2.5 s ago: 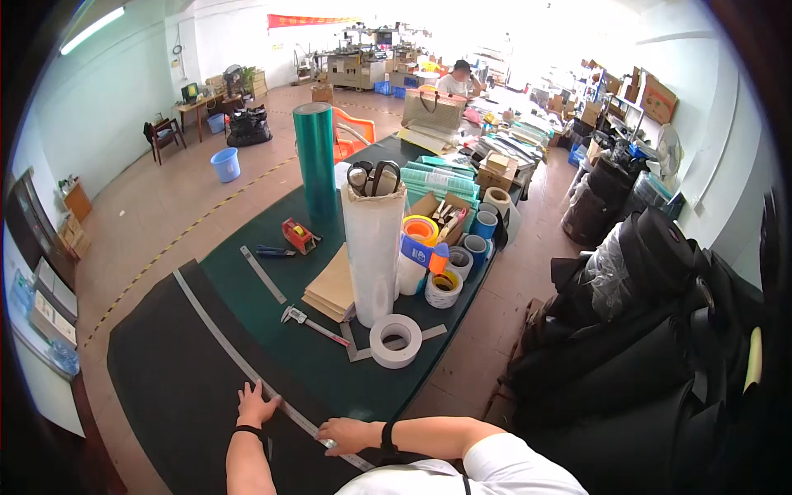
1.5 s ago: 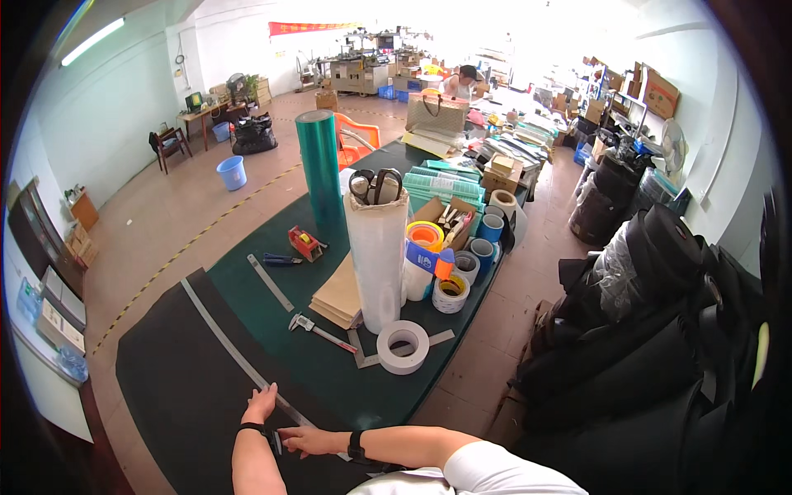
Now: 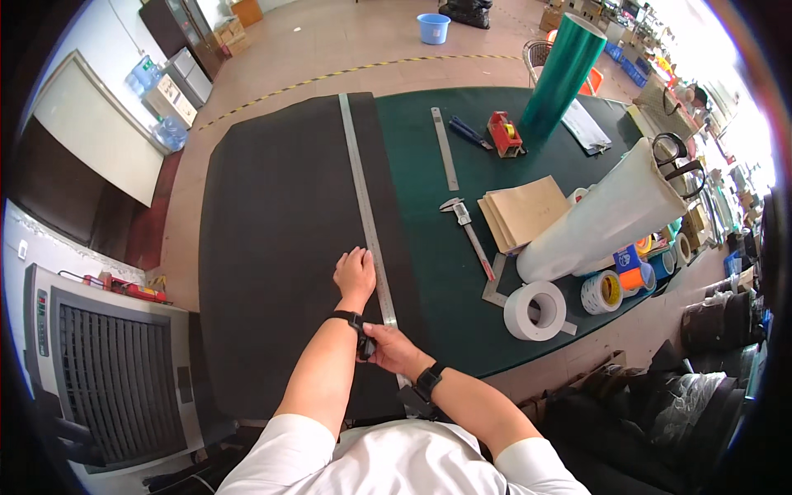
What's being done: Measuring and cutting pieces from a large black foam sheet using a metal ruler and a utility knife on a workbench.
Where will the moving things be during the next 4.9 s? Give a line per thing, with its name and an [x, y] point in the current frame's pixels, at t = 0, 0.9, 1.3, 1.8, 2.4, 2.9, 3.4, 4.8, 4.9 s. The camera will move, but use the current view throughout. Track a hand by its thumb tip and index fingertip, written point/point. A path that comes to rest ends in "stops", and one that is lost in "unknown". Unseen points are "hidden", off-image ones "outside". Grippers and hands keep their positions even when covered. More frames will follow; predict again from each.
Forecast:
long steel ruler: [375, 254] [373, 240] [367, 247] [370, 261] [369, 253] [371, 255] [369, 249] [368, 250] [360, 248]
left hand: [371, 255]/[363, 248] [370, 215]/[359, 191] [366, 211]/[357, 188] [362, 206]/[357, 186] stops
right hand: [366, 324]/[354, 331] [406, 368]/[408, 354] [400, 373]/[396, 360] [414, 415]/[421, 419] [393, 415]/[402, 418] [388, 385]/[402, 393] [380, 380]/[398, 370] [380, 372]/[397, 365] [378, 370]/[394, 362]

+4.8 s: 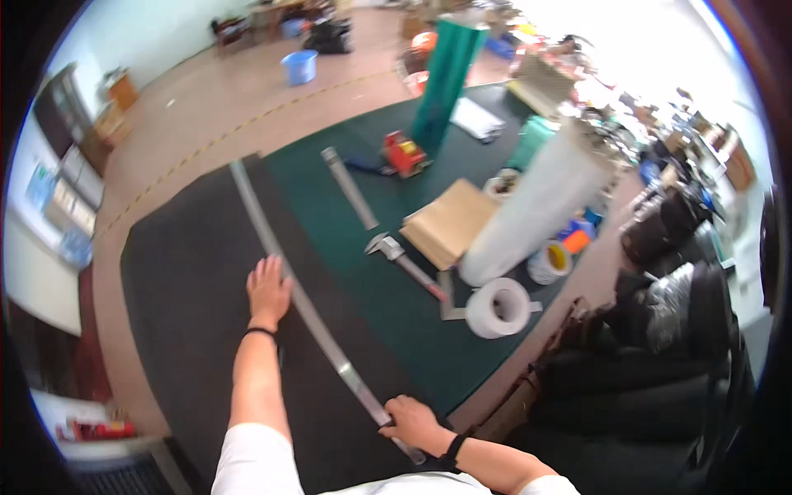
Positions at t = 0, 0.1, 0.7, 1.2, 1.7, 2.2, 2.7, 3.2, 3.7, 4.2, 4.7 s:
long steel ruler: [311, 318] [302, 319] [317, 329] [317, 329] [317, 329] [317, 329] [318, 327] [310, 317] [308, 308] [297, 299] [294, 291]
left hand: [288, 281]/[277, 258] [273, 278]/[261, 258] [364, 273]/[357, 262] [387, 286]/[384, 270] [397, 299]/[403, 286] [344, 289]/[351, 289] [301, 298]/[291, 291] [289, 291]/[276, 270] [288, 287]/[278, 265] [286, 291]/[276, 268] [290, 293]/[278, 269]
right hand: [380, 429]/[392, 415] [376, 428]/[387, 414] [369, 392]/[368, 374] [372, 389]/[368, 382] [369, 385]/[357, 384] [382, 379]/[360, 392] [418, 420]/[415, 421] [415, 417]/[418, 415] [457, 368]/[462, 356] [381, 231]/[388, 226] [352, 212]/[361, 202]

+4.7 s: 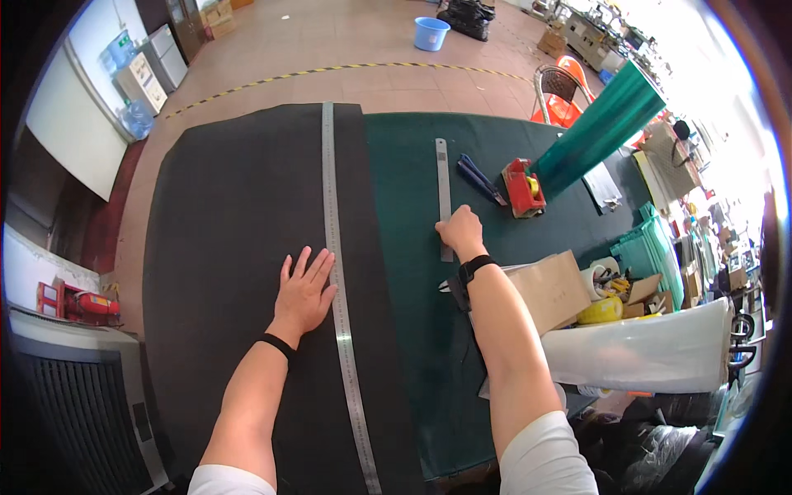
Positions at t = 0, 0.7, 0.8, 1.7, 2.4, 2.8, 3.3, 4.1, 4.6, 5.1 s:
long steel ruler: [339, 293] [339, 298] hidden hidden [337, 316] [334, 321] [348, 362] [350, 367] stops
short steel ruler: [444, 198] [430, 203] [432, 203] [441, 202] [369, 294] [454, 433] [503, 426] [442, 429] [451, 430] [451, 434]
right hand: [440, 224]/[453, 217] [434, 230]/[423, 219] [434, 231]/[423, 221] [442, 219]/[433, 212] [374, 312]/[360, 281] [449, 436]/[454, 414] [504, 427]/[513, 407] [445, 427]/[437, 415] [453, 429]/[446, 418] [448, 432]/[440, 422]

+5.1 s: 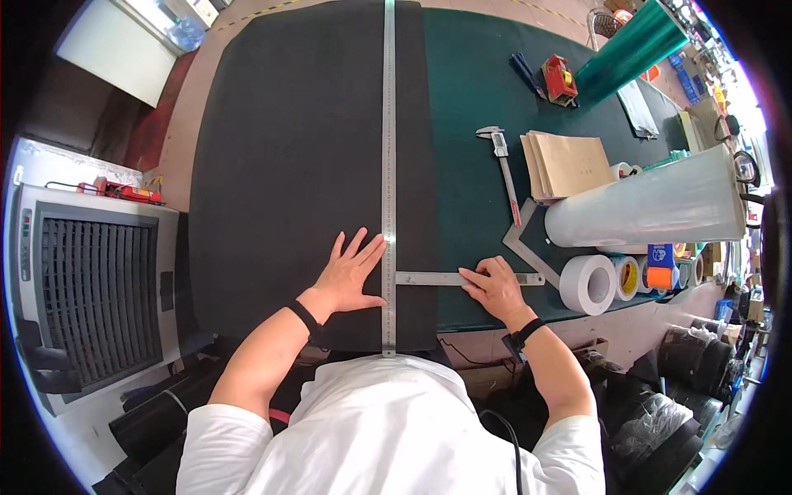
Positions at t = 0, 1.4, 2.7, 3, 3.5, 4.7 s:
long steel ruler: [389, 188] hidden [388, 153] [390, 141] [389, 125] hidden
short steel ruler: [470, 280] [470, 278] [484, 113] [475, 59] [457, 66] [454, 65]
right hand: [467, 287]/[461, 271] [468, 288]/[462, 271] [493, 136]/[494, 112] [481, 70]/[475, 55] [456, 72]/[451, 62] [451, 71]/[445, 62]

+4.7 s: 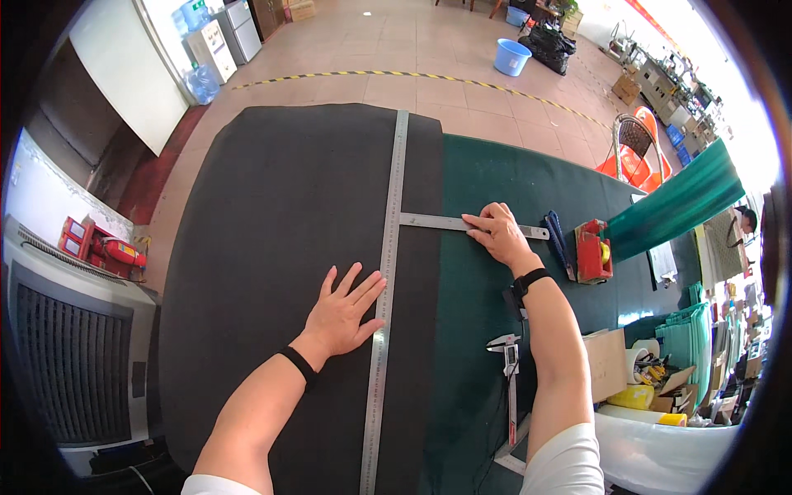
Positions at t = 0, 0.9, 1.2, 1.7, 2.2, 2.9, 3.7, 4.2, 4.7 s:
long steel ruler: hidden [386, 303] [385, 302] [385, 302] [385, 303] [385, 304] [386, 305] [385, 319] [382, 346]
short steel ruler: [475, 225] [477, 225] [475, 225] [475, 225] [475, 226] [476, 226] [476, 224] [501, 250] [459, 493]
right hand: [470, 233]/[465, 219] [471, 232]/[467, 217] [471, 233]/[467, 217] [470, 232]/[467, 217] [471, 232]/[467, 217] [472, 233]/[468, 218] [472, 232]/[467, 217] [490, 257]/[489, 238] outside/[454, 488]

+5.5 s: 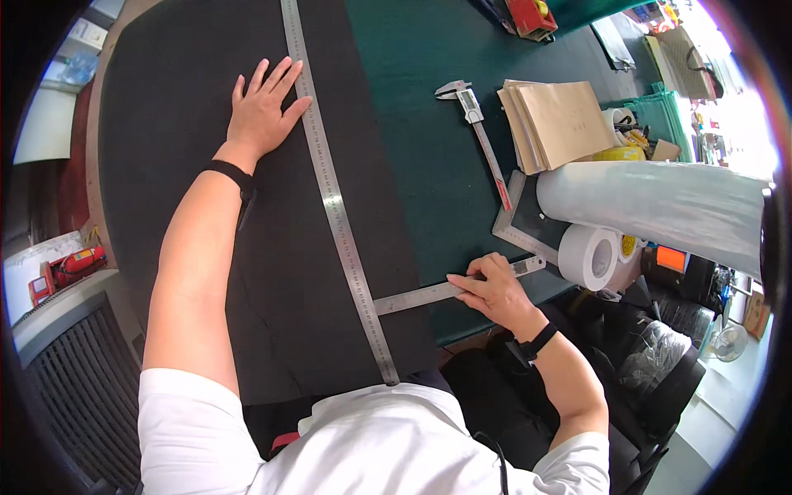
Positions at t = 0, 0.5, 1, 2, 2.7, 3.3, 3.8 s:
long steel ruler: [321, 157] hidden hidden hidden [310, 153] [323, 146] [322, 122]
short steel ruler: [463, 286] [462, 285] [462, 286] hidden [462, 285] [486, 253] [490, 265]

